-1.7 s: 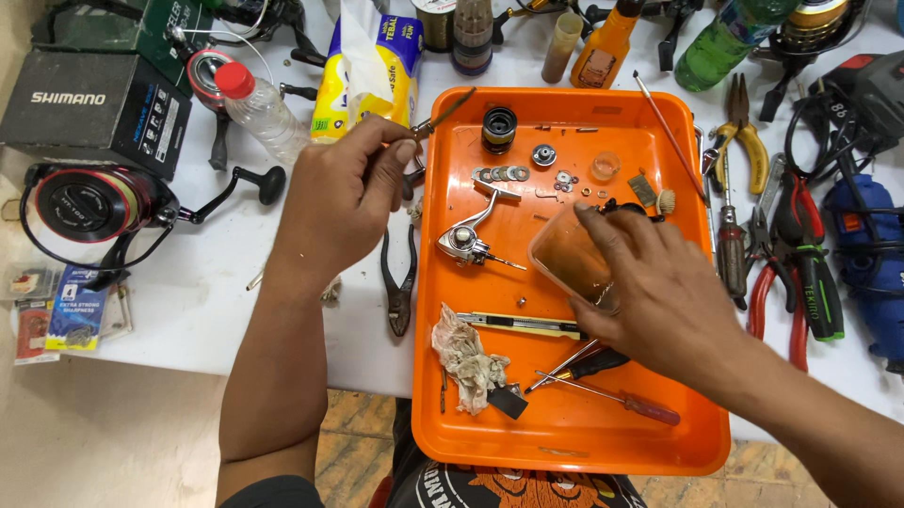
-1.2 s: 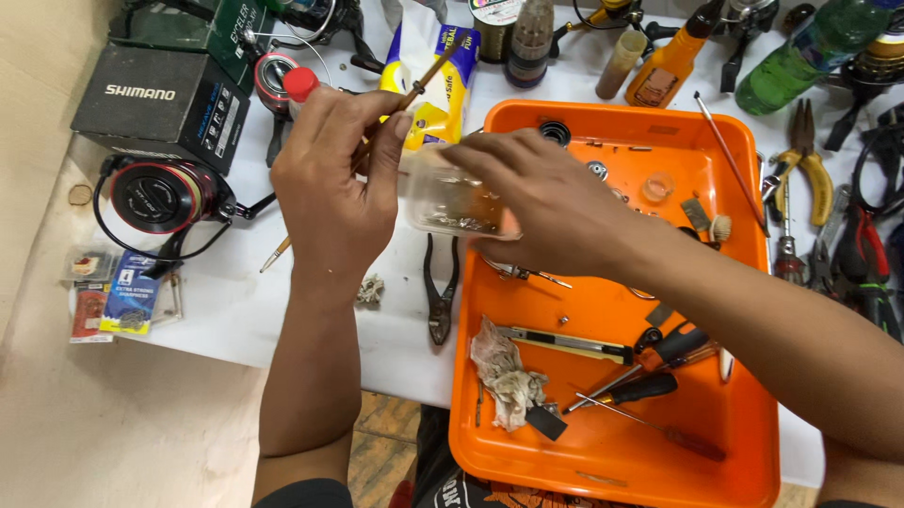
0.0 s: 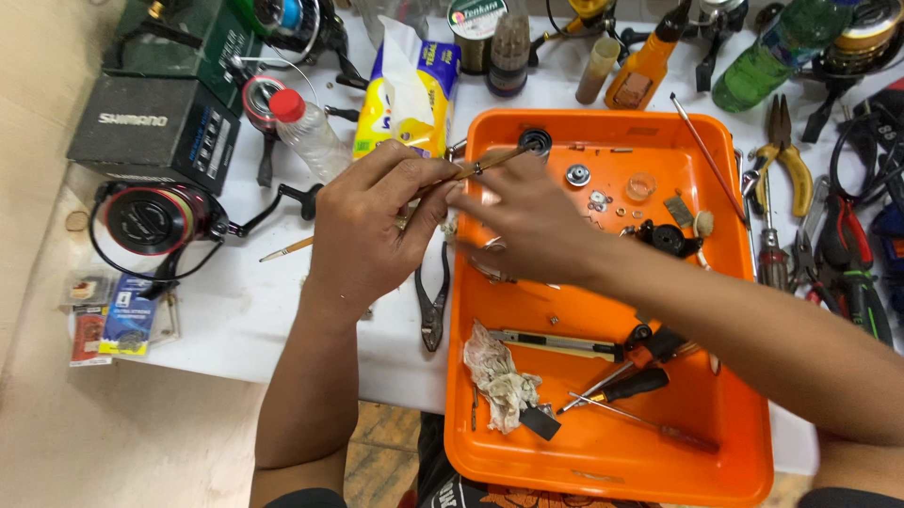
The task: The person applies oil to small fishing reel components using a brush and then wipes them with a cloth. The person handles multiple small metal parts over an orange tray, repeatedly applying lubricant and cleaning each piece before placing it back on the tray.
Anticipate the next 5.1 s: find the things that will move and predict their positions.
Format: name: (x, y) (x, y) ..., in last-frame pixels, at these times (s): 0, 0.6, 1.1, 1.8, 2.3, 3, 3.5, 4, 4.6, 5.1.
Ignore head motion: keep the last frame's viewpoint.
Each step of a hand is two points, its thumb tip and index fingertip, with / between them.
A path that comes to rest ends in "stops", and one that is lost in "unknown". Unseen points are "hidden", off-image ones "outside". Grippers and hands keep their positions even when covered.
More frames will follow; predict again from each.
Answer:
thin wooden paintbrush: (401, 200) (514, 263) (520, 257) (435, 220) (413, 228) (447, 232) (457, 237) (441, 249) (457, 249) (490, 266)
small metal ball bearing: (476, 168) (597, 264) (624, 255) (606, 218) (597, 199) stops
left hand: (453, 181)/(456, 167) (571, 264)/(564, 259) (567, 259)/(559, 250) (497, 202)/(492, 199) (488, 203)/(481, 202) (500, 218)/(504, 211) (514, 227)/(513, 216) (491, 254)/(490, 233) (456, 244)/(486, 233) (533, 245)/(538, 240)
right hand: (449, 239)/(452, 196) (595, 282)/(595, 255) (613, 263)/(615, 250) (566, 230)/(560, 222) (573, 253)/(582, 251) (594, 261)/(593, 244) (659, 221)/(643, 201) (719, 247)/(722, 229) (731, 279)/(750, 241) (702, 280)/(739, 239)

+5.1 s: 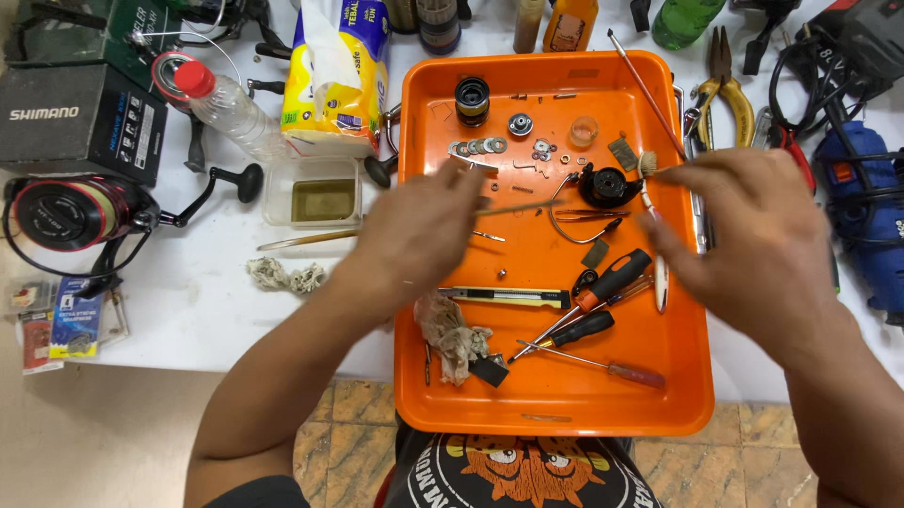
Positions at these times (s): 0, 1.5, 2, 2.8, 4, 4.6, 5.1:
thin wooden paintbrush: (414, 224) (681, 105) (677, 126) (653, 107) stops
crumpled stained white cloth: (452, 337) (461, 346) (463, 360) (550, 206) (555, 163) (534, 142) (561, 166)
left hand: (467, 201)/(475, 198) (453, 330)/(463, 309) (453, 348)/(458, 346) (540, 213)/(566, 85) (425, 150)/(529, 76) (521, 150)/(526, 163) (553, 172)/(552, 152)
right hand: (633, 219)/(666, 173) (678, 114)/(700, 111) (679, 116)/(692, 120) (558, 200)/(559, 162) (554, 160)/(547, 131) (570, 150)/(573, 108) (585, 192)/(573, 179)

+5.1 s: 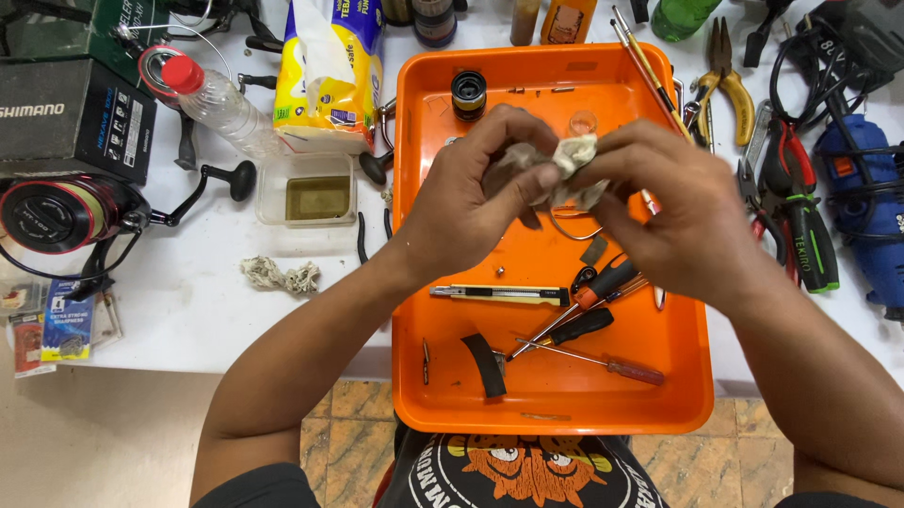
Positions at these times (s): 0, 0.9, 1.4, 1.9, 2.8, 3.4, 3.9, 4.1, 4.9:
crumpled stained white cloth: (562, 165) (582, 151) (559, 176) (590, 152) (514, 258) (490, 267) (544, 257) (531, 256) (530, 258)
left hand: (555, 173)/(554, 152) (582, 206)/(516, 20) (566, 170)/(575, 90) (587, 175)/(593, 68) (455, 177)/(453, 135) (447, 162)/(451, 133) (450, 168)/(449, 134) (443, 164)/(448, 133) (434, 250)/(426, 235)
right hand: (587, 191)/(575, 179) (594, 131)/(578, 124) (575, 182)/(570, 156) (597, 155)/(598, 140) (518, 268)/(529, 263) (523, 273)/(502, 270) (565, 270)/(561, 268) (548, 265)/(549, 264) (541, 261)/(542, 258)

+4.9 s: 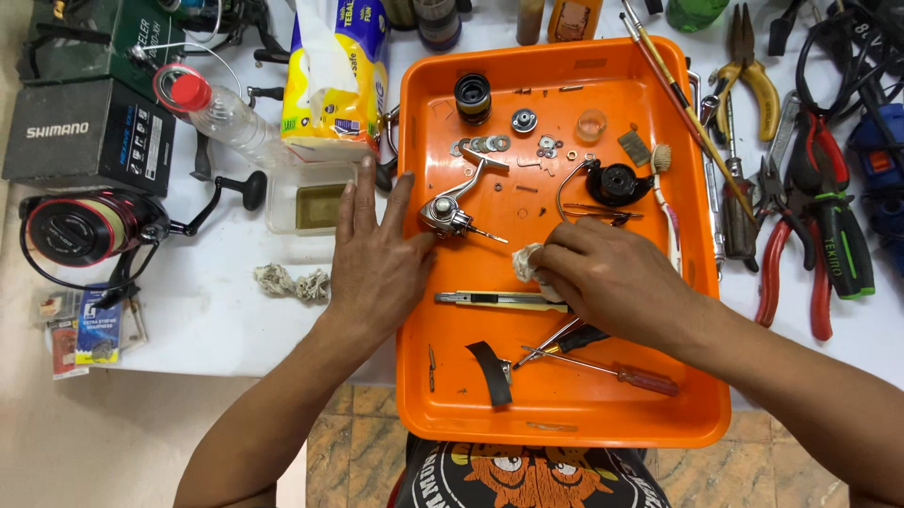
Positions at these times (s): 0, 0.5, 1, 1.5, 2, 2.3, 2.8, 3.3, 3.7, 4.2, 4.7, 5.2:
crumpled stained white cloth: (533, 267) (547, 257) (610, 231) (593, 254) (584, 244) (575, 244) (585, 247) (572, 254) (578, 253) (559, 231) (574, 289) (568, 257)
small metal bushing: hidden hidden (534, 222) (529, 223) (535, 230) (548, 238) (545, 238) (548, 244) (547, 243) (547, 238) (556, 259) (547, 253)
left hand: (436, 258)/(429, 243) (429, 248)/(423, 246) (524, 223)/(518, 204) (520, 215)/(535, 210) (524, 226)/(529, 211) (541, 245)/(548, 228) (535, 239)/(537, 224) (538, 247)/(540, 229) (542, 250)/(544, 237) (537, 241)/(539, 231) (548, 261)/(551, 256) (549, 257)/(546, 248)
right hand: (543, 269)/(544, 266) (559, 264)/(547, 242) (612, 221)/(605, 196) (590, 228)/(589, 215) (579, 233)/(573, 224) (562, 242)/(566, 224) (560, 237)/(561, 227) (550, 246)/(559, 236) (553, 243)/(555, 235) (549, 241)/(555, 230) (561, 264)/(560, 260) (561, 250)/(558, 235)

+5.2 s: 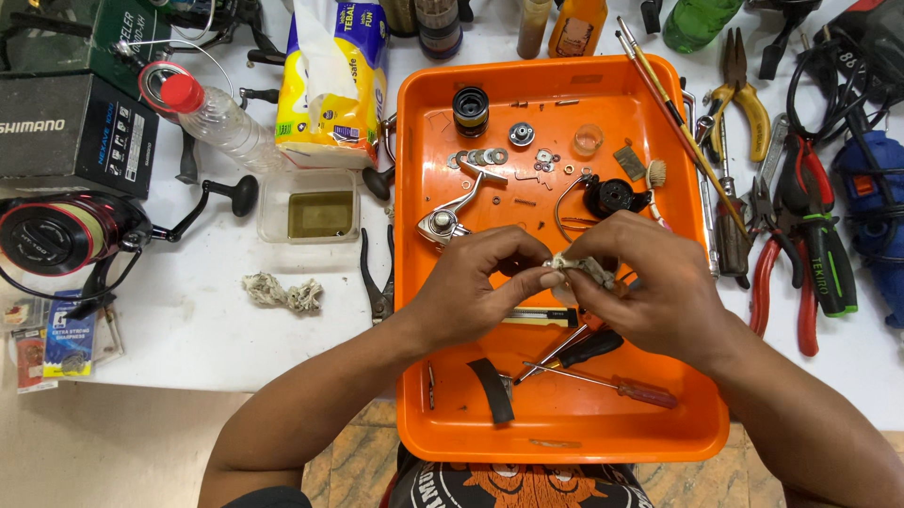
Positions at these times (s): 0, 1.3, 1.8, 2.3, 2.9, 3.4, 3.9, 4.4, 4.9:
crumpled stained white cloth: (576, 274) (581, 303) (576, 287) (579, 281) (578, 289) (579, 299) (579, 292) stops
right hand: (568, 267)/(567, 252) (568, 289)/(565, 287) (563, 273)/(557, 266) (570, 269)/(559, 261) (570, 266)/(559, 260) (568, 279)/(565, 277) (569, 269)/(561, 266) stops

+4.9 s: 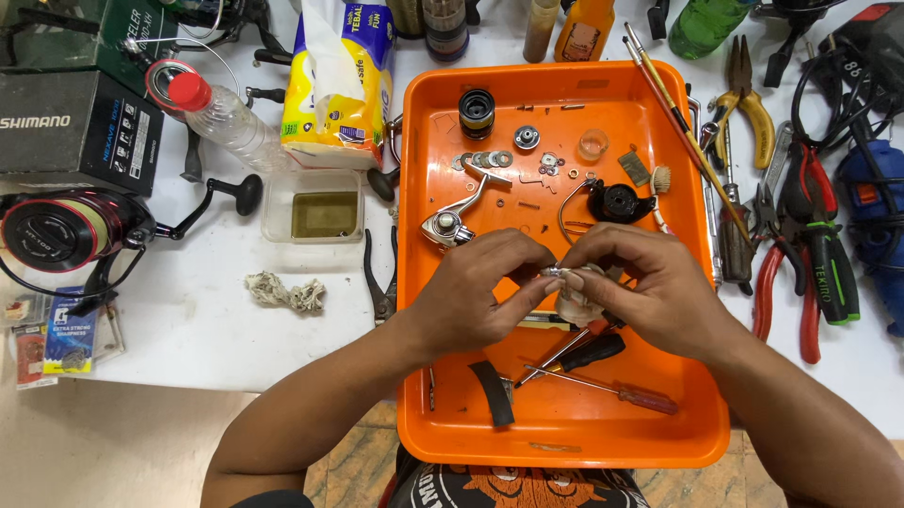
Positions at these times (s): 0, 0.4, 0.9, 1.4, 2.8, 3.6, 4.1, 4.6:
left hand: (557, 279)/(557, 268) (549, 274)/(556, 254) (545, 276)/(558, 269) (544, 272)/(554, 268) (543, 269)/(558, 261) (550, 280)/(561, 263) (552, 290)/(563, 240) (549, 286)/(546, 217)
right hand: (569, 277)/(566, 268) (589, 268)/(582, 250) (571, 280)/(568, 261) (565, 278)/(563, 257) (577, 276)/(582, 253) (575, 283)/(579, 260) (569, 285)/(574, 256) (571, 280)/(571, 255)

